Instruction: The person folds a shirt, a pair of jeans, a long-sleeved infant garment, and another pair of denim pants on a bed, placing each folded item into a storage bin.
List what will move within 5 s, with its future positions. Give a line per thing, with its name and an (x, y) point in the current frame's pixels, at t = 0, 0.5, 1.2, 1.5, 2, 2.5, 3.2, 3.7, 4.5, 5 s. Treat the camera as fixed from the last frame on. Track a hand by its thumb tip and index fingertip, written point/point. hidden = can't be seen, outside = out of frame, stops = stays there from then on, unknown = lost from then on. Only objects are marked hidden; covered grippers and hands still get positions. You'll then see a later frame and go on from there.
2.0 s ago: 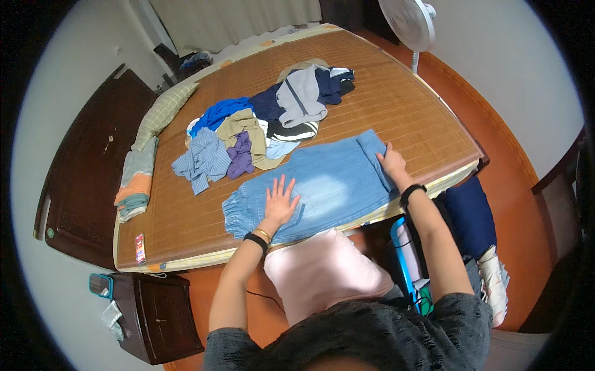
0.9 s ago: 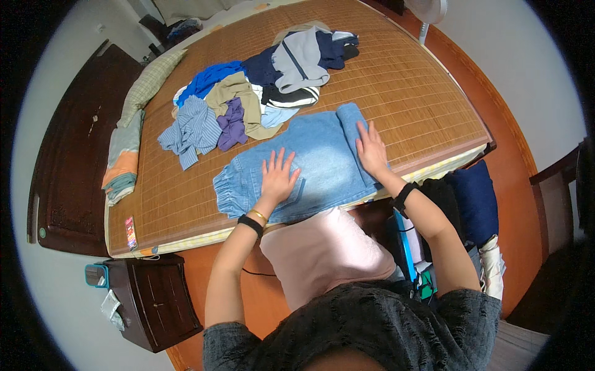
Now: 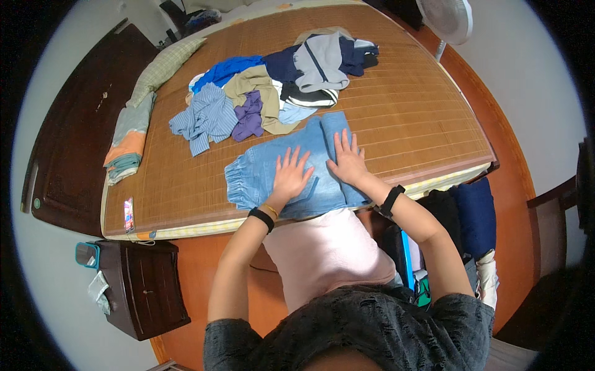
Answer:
light blue jeans: (302, 169) (303, 166) (342, 154) (341, 157) (333, 161) (336, 156) (319, 162) (329, 161) (328, 165) (329, 167)
left hand: (312, 169)/(306, 151) (311, 169)/(306, 151) (308, 169)/(306, 156) (311, 171)/(310, 158) (312, 175)/(313, 161) (312, 171)/(313, 158) (311, 173)/(309, 161) (303, 177)/(301, 163) (295, 169)/(292, 170) (294, 171)/(298, 169)
right hand: (327, 164)/(337, 134) (327, 156)/(333, 133) (375, 136)/(382, 120) (365, 143)/(370, 117) (338, 160)/(342, 135) (348, 145)/(361, 118) (319, 157)/(314, 135) (305, 171)/(304, 145) (311, 172)/(296, 148) (307, 180)/(298, 151)

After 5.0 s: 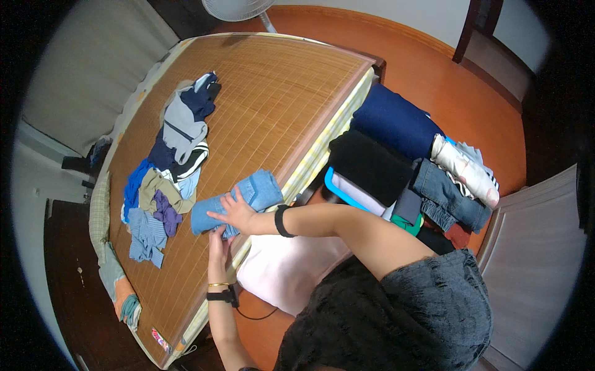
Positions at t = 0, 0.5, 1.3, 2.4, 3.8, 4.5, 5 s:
light blue jeans: (237, 203) (286, 152) (379, 131) (380, 136) stops
navy and grey zip jacket: (182, 126) (182, 126) (182, 126) (170, 136) (202, 211) (197, 211) (200, 219)
left hand: (221, 225)/(225, 220) (251, 188)/(259, 177) (219, 219)/(212, 211) (224, 230)/(215, 220) (181, 235)/(177, 233) (217, 253)/(205, 238) (209, 265)/(205, 250)
right hand: (234, 224)/(208, 212) (297, 161)/(274, 122) (382, 157)/(379, 124) (214, 131)/(207, 128) (244, 169)/(224, 152) (251, 179)/(244, 174) (253, 186)/(254, 187)

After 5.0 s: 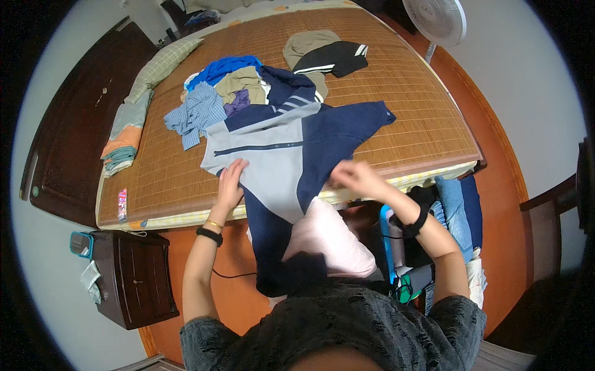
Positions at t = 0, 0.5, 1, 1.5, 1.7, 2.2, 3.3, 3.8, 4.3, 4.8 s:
navy and grey zip jacket: (296, 153) (294, 158) (298, 164) (304, 169) (307, 154) (334, 152) (319, 146) (328, 145) (318, 148) (308, 171)
left hand: (236, 187)/(246, 173) (250, 171)/(256, 168) (294, 130)/(305, 115) (309, 135)/(316, 136) (289, 81)/(287, 78) (314, 127)/(312, 114) (248, 72)/(247, 70) (267, 157)/(270, 142) (235, 193)/(244, 178) (225, 218)/(225, 203)
right hand: (343, 166)/(341, 167) (356, 130)/(363, 120) (331, 206)/(327, 203) (345, 181)/(341, 154) (385, 168)/(383, 159) (403, 154)/(404, 140) (391, 97)/(388, 99) (395, 159)/(400, 141) (395, 189)/(405, 179) (408, 192)/(407, 191)

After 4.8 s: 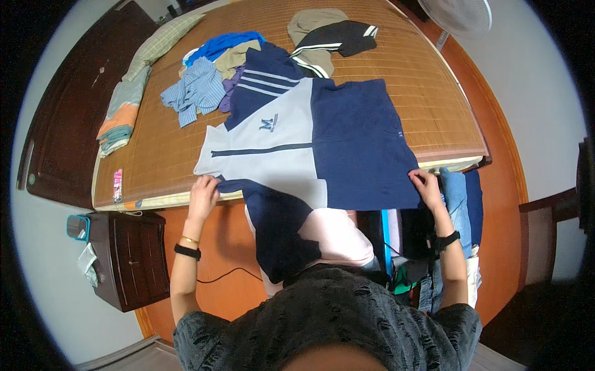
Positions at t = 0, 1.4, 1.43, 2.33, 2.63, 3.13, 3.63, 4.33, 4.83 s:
navy and grey zip jacket: (309, 150) (311, 152) (311, 152) (320, 162) (319, 149) (325, 141) (330, 143) (315, 139) (328, 137)
left hand: (220, 196)/(220, 180) (250, 210)/(245, 212) (249, 210)/(245, 212) (228, 164)/(231, 160) (249, 121)/(252, 107) (260, 136)/(252, 118) (265, 133)/(255, 118) (254, 109)/(249, 103) (259, 141)/(255, 120)
right hand: (411, 180)/(410, 178) (382, 212)/(386, 185) (386, 211)/(390, 186) (452, 149)/(443, 145) (408, 120)/(408, 121) (406, 104)/(414, 104) (407, 114)/(412, 111) (404, 113)/(409, 109) (424, 140)/(436, 132)

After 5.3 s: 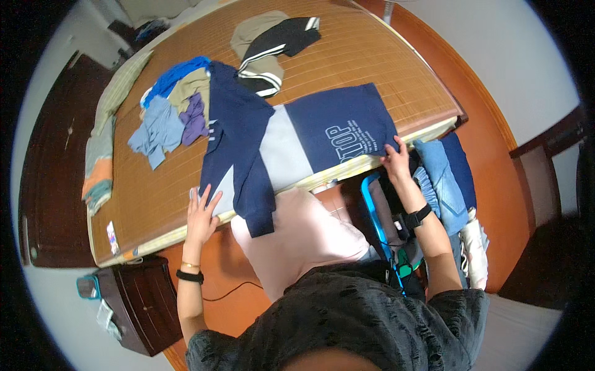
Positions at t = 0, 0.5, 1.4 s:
left hand: (210, 218)/(215, 192) (204, 215)/(211, 198) (222, 183)/(216, 167)
right hand: (385, 144)/(391, 136) (394, 145)/(389, 140) (256, 198)/(239, 204)

